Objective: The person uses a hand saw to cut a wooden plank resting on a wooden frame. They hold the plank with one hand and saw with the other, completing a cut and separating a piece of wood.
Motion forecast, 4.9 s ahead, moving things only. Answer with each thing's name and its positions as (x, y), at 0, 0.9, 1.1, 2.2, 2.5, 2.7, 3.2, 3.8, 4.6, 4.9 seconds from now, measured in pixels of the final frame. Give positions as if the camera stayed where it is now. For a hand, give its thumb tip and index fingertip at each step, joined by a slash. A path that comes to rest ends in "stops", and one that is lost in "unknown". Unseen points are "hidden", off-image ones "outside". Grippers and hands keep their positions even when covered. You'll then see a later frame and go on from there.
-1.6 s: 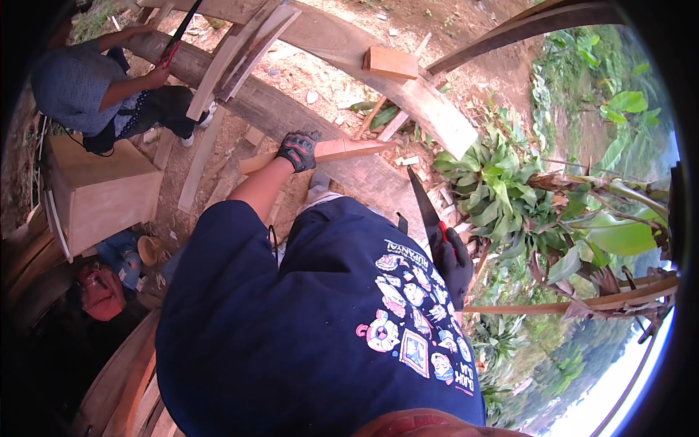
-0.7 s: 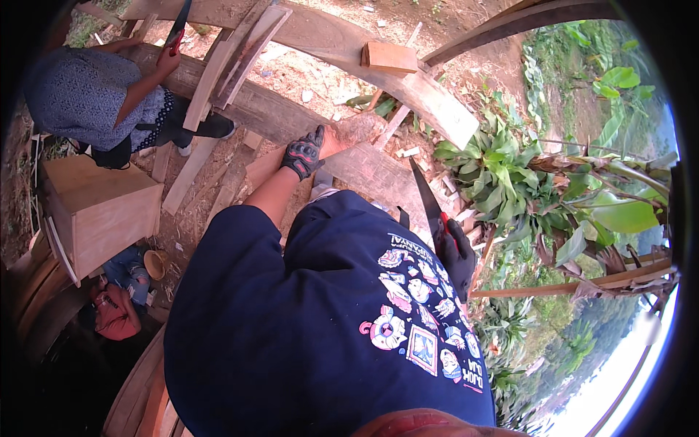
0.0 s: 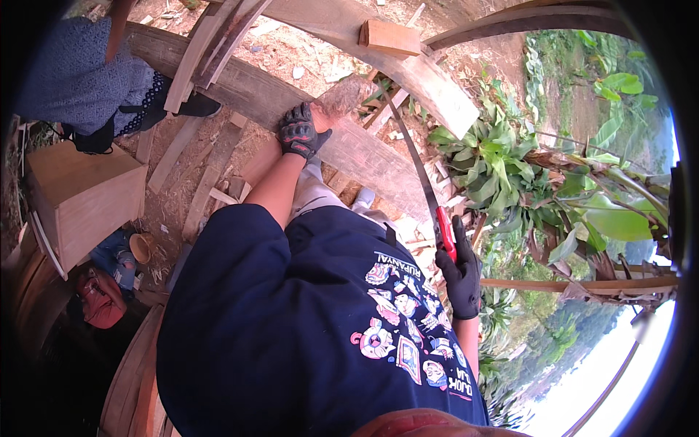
red-handled hand saw: (429, 191) (334, 93) (336, 100) (376, 148) (348, 111) (329, 96) (333, 101) (351, 123) (334, 101) (334, 105)
left hand: (329, 134)/(309, 105) (302, 93)/(297, 102) stops
right hand: (443, 253)/(457, 222) (356, 111)/(350, 104) (355, 115)/(350, 109) (403, 174)/(400, 168) (369, 127)/(367, 120) (346, 109)/(346, 104) (352, 115)/(349, 111) (375, 140)/(371, 138) (354, 116)/(352, 112) (353, 118)/(351, 112)

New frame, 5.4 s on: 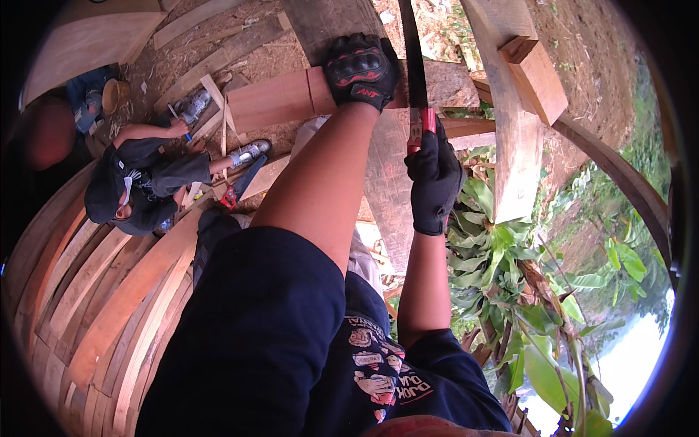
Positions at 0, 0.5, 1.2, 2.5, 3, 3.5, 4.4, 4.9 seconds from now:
red-handled hand saw: (417, 96) (418, 96) (417, 94) (461, 163) (412, 55) (420, 101) (419, 66) (418, 83)
right hand: (429, 136)/(427, 122) (430, 133)/(427, 122) (425, 134)/(423, 126) (442, 236)/(466, 206) (431, 94)/(427, 79) (433, 149)/(432, 130) (431, 105)/(433, 88) (428, 124)/(430, 109)

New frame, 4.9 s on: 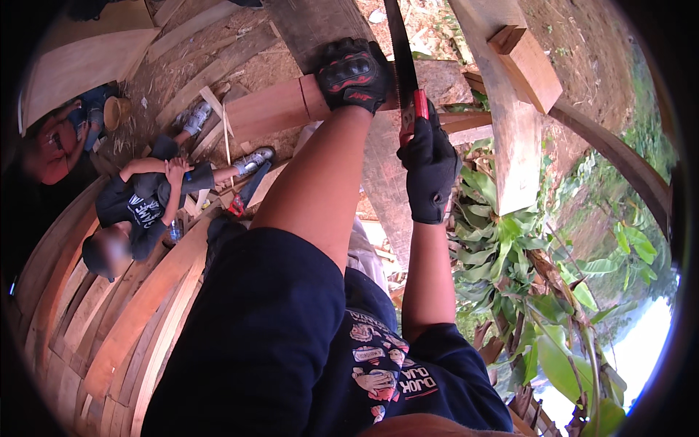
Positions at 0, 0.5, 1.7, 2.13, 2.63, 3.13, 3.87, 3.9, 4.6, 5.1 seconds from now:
red-handled hand saw: (407, 82) (410, 199) (411, 135) (429, 165) (407, 67) (412, 68) (407, 41) (404, 35) (404, 47) (418, 191)
right hand: (421, 122)/(422, 106) (412, 259)/(417, 240) (424, 180)/(415, 168) (432, 233)/(441, 206) (420, 130)/(436, 95) (420, 125)/(435, 100) (423, 90)/(437, 69) (419, 79)/(432, 59) (416, 94)/(428, 70) (420, 272)/(438, 246)

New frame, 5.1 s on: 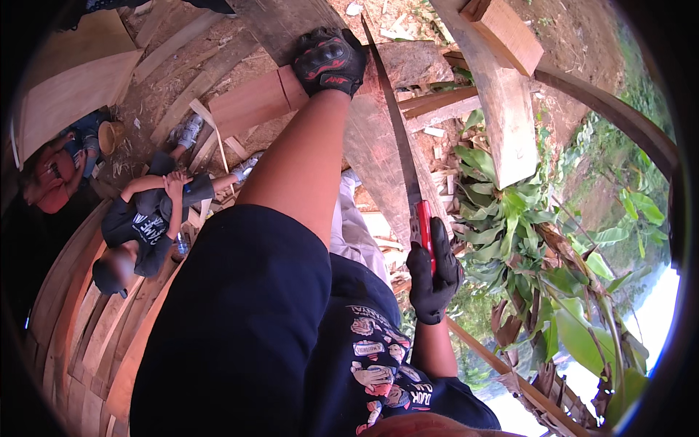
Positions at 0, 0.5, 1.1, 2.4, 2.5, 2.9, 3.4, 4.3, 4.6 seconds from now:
red-handled hand saw: (408, 169) (387, 43) (386, 46) (388, 76) (388, 77) (396, 131) (386, 60) (394, 130) (391, 66)
right hand: (420, 252)/(436, 223) (400, 96)/(419, 65) (396, 95)/(412, 67) (395, 126)/(407, 100) (397, 128)/(408, 101) (406, 189)/(416, 162) (397, 108)/(407, 82) (401, 183)/(410, 158) (401, 117)/(408, 89)

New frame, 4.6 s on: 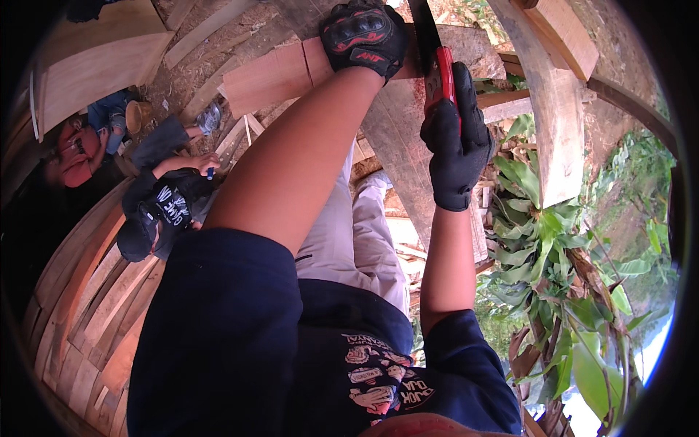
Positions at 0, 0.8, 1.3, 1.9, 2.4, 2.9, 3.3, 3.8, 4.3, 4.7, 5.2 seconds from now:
red-handled hand saw: (431, 46) (435, 84) (463, 88) (432, 53) (440, 111) (435, 62) (432, 61) (437, 83) (434, 67) (444, 104) (412, 1)
right hand: (442, 107)/(452, 75) (447, 150)/(458, 119) (477, 162)/(493, 129) (453, 112)/(463, 79) (452, 178)/(462, 146) (458, 121)/(467, 88) (445, 123)/(452, 90) (455, 145)/(463, 112) (458, 129)/(468, 94) (455, 180)/(463, 142) (438, 49)/(440, 19)

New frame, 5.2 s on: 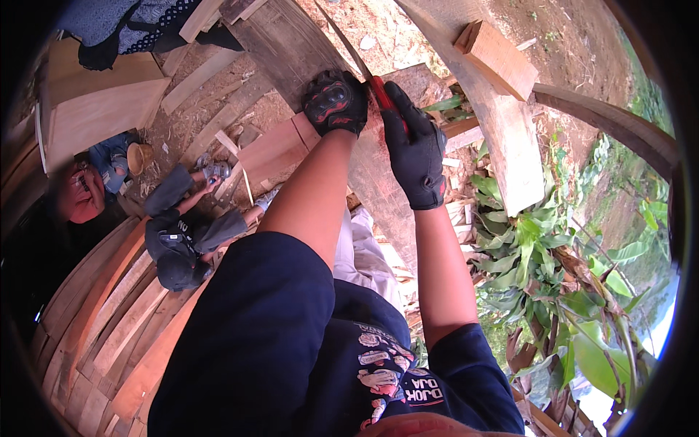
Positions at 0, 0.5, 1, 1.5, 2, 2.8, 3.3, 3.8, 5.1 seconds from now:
red-handled hand saw: (368, 76) (401, 164) (359, 79) (402, 140) (385, 107) (403, 136) (390, 113) (388, 127) (382, 81)
short reddish wooden plank: (335, 117) (340, 118) (341, 120) (345, 120) (347, 120) (346, 120) (334, 108) (329, 105) (340, 102)
right hand: (389, 113)/(390, 86) (426, 238)/(431, 202) (386, 128)/(396, 87) (433, 212)/(442, 174) (408, 164)/(415, 131) (426, 194)/(431, 167) (412, 164)/(413, 138) (404, 177)/(408, 149) (394, 132)/(396, 104)

